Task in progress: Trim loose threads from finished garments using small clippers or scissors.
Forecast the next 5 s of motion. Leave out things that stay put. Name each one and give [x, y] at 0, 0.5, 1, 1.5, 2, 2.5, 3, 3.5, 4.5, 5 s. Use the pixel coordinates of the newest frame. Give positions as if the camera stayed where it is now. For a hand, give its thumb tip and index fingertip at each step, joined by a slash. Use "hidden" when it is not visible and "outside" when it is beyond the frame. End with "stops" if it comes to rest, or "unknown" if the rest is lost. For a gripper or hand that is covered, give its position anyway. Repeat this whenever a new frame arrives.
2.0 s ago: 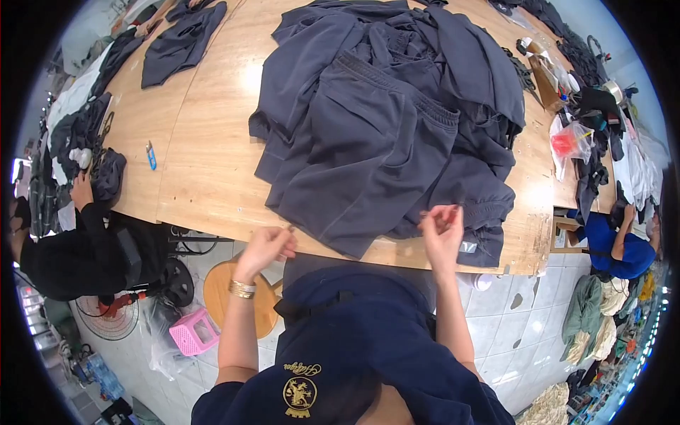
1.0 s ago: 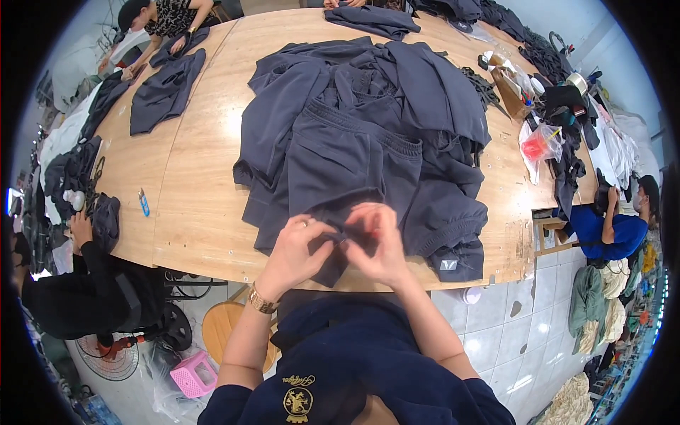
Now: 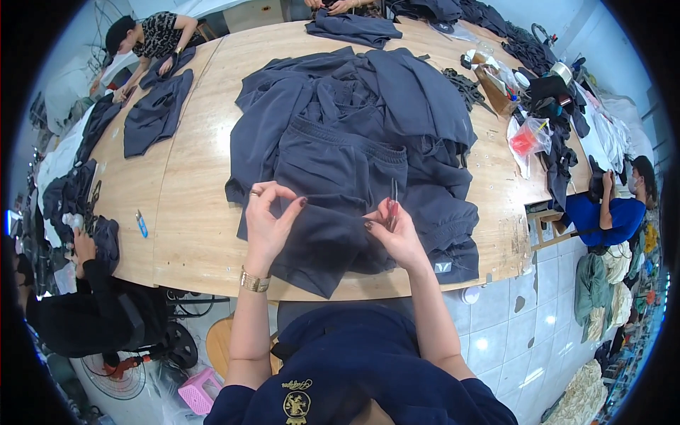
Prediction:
red-handled thread snips: [393, 204] [408, 197] [332, 266] [335, 253] [417, 212] [401, 226] [433, 210] [427, 208] [417, 206] [367, 301]
dark gray shorts: [338, 202] [332, 207] [334, 207] [333, 203] [314, 188] [322, 192] [321, 194] [325, 199] [331, 197] [341, 213]
left hand: [301, 199]/[290, 197] [270, 264]/[268, 271] [274, 274]/[271, 279] [304, 266]/[318, 281] [286, 221]/[315, 203] [293, 223]/[307, 215] [294, 228]/[294, 210] [332, 254]/[340, 236] [374, 281]/[374, 262] [306, 269]/[332, 260]
right hand: [370, 226]/[383, 219] [384, 214]/[396, 210] [319, 277]/[331, 262] [323, 272]/[333, 259] [378, 213]/[396, 222] [365, 226]/[383, 234] [394, 207]/[410, 215] [382, 214]/[408, 212] [380, 214]/[401, 217] [344, 304]/[364, 301]

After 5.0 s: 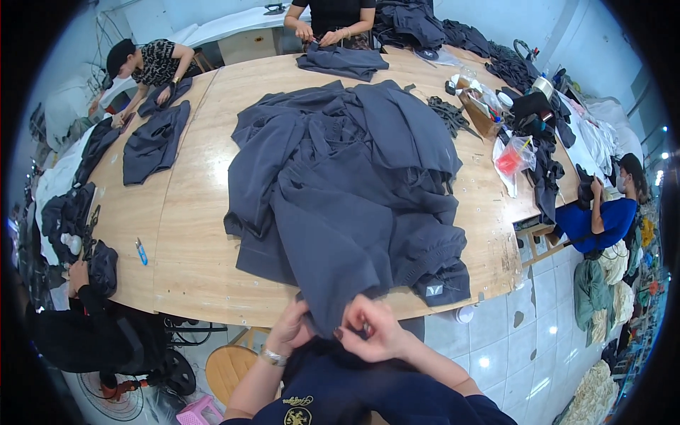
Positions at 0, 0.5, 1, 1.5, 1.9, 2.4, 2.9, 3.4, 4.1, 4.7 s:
red-handled thread snips: [361, 324] [422, 275] [416, 271] [365, 265] [341, 243] [333, 257] [331, 257] [369, 233] [421, 226] [475, 249]
dark gray shorts: [335, 244] [325, 251] [314, 257] [312, 266] [310, 267] [314, 269] [314, 271] [316, 269] [354, 267] [151, 200]
dark gray shorts: [416, 232] [416, 232] [416, 232] [416, 232] [416, 232] [416, 232] [416, 232] [416, 232] [416, 232] [374, 228]
left hand: [303, 297]/[328, 289] [290, 234]/[264, 226] [272, 260]/[274, 245] [295, 281]/[293, 266] [314, 259]/[292, 231] [309, 256]/[306, 252] [312, 263]/[308, 252] [323, 274]/[324, 256] [349, 295]/[330, 251] [161, 182]/[138, 152]
right hand: [340, 327]/[359, 325] [393, 274]/[409, 284] [391, 266]/[404, 276] [350, 267]/[366, 265] [333, 251]/[337, 258] [326, 266]/[342, 265] [327, 267]/[344, 263] [349, 244]/[358, 247] [393, 242]/[406, 240] [457, 244]/[464, 255]

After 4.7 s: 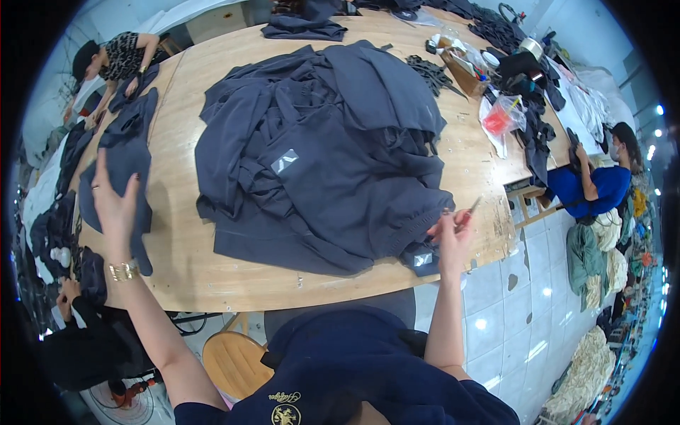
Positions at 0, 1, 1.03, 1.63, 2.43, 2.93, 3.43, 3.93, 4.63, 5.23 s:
red-handled thread snips: [466, 216] [416, 230] [409, 230] [398, 241] [381, 247] [357, 254] [364, 250] [357, 248] [407, 229] [408, 235]
dark gray shorts: [119, 197] [136, 202] stops
dark gray shorts: [356, 197] [326, 196] [324, 197] [320, 211] [323, 212] [324, 212] [323, 211] [326, 214] [326, 220] [342, 221]
left hand: [128, 176]/[101, 150] [233, 210]/[231, 180] [237, 217]/[234, 193] [307, 236]/[314, 233] [319, 233]/[327, 225] [317, 236]/[320, 230] [319, 235]/[322, 229] [319, 242]/[327, 238] [291, 273]/[254, 261] [352, 240]/[352, 233]
right hand: [446, 211]/[454, 222] [395, 237]/[411, 227] [391, 239]/[406, 228] [375, 249]/[389, 239] [360, 255]/[374, 251] [351, 261]/[369, 261] [353, 257]/[370, 258] [346, 254]/[351, 241] [398, 229]/[402, 227] [397, 241]/[396, 238]

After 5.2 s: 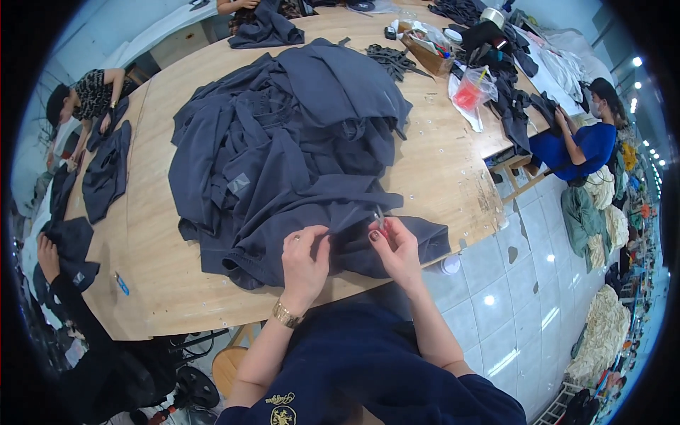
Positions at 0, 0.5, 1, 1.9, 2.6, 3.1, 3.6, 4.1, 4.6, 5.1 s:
red-handled thread snips: [381, 225] [337, 245] [363, 224] [309, 268] [336, 255] [342, 281] [310, 259] [308, 255] [315, 243] [321, 243]
dark gray shorts: [308, 223] [300, 220] stops
left hand: [326, 239]/[324, 232] [306, 247]/[308, 239] [329, 265]/[326, 259] [263, 268]/[267, 263] [273, 268]/[284, 256] [264, 265]/[271, 259] [263, 264]/[279, 259] [267, 263]/[283, 258] [276, 264]/[288, 264] [283, 265]/[294, 283]
right hand: [371, 233]/[370, 230] [336, 252]/[347, 249] [360, 230]/[363, 230] [290, 277]/[288, 259] [314, 268]/[316, 268] [317, 296]/[317, 293] [302, 267]/[320, 261] [300, 265]/[319, 259] [299, 261]/[303, 263] [304, 259]/[302, 259]

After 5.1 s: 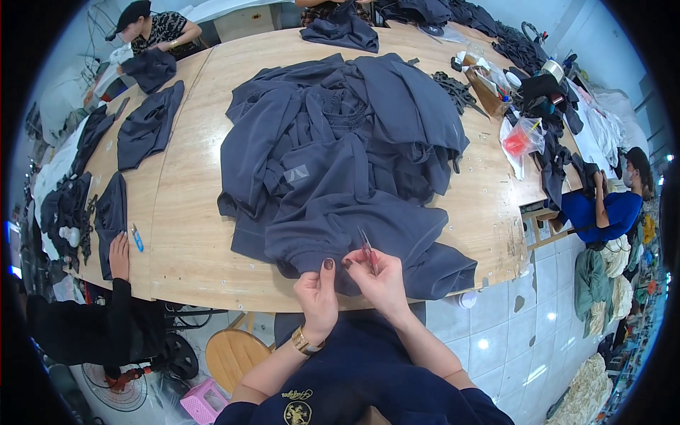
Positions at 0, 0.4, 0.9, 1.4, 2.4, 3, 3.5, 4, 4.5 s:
red-handled thread snips: [370, 252] [370, 248] [359, 285] [356, 271] [363, 263] [353, 264] [347, 249] [339, 254] [325, 259]
left hand: [327, 264]/[332, 283] [334, 264]/[338, 279] [323, 255]/[338, 267] [313, 255]/[336, 259] [316, 255]/[337, 257] [315, 260]/[333, 263] [322, 263]/[330, 259] [321, 264]/[320, 264] [316, 262]/[311, 254]
right hand: [349, 263]/[347, 262] [350, 259]/[349, 260] [344, 280]/[348, 272] [347, 278]/[360, 273] [354, 274]/[362, 270] [346, 273]/[363, 268] [340, 250]/[337, 241] [337, 254]/[332, 240] [330, 261]/[325, 246]

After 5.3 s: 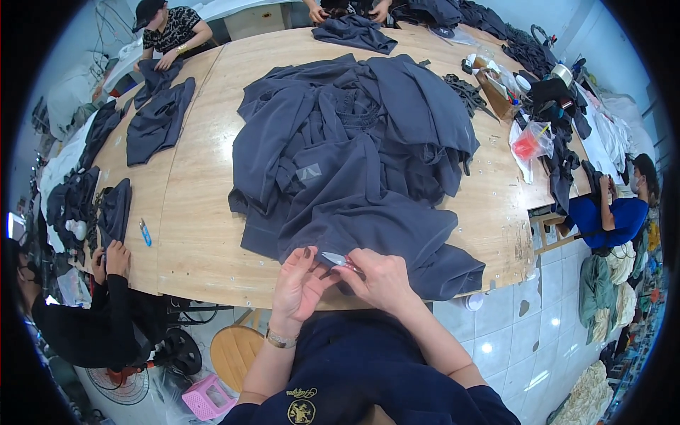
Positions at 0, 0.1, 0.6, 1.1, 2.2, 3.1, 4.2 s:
red-handled thread snips: [342, 261] [342, 261] [356, 246] [386, 233] [409, 210] [393, 224] [389, 227]
left hand: [306, 254]/[310, 251] [307, 254]/[311, 251] [309, 255]/[316, 256] [323, 252]/[317, 239] [346, 254]/[348, 230] [341, 261]/[337, 231] [345, 261]/[341, 236]
right hand: [338, 269]/[356, 267] [337, 269]/[356, 267] [343, 259]/[361, 252] [360, 247]/[373, 243] [378, 217]/[394, 221] [363, 237]/[384, 232] [363, 241]/[381, 234]

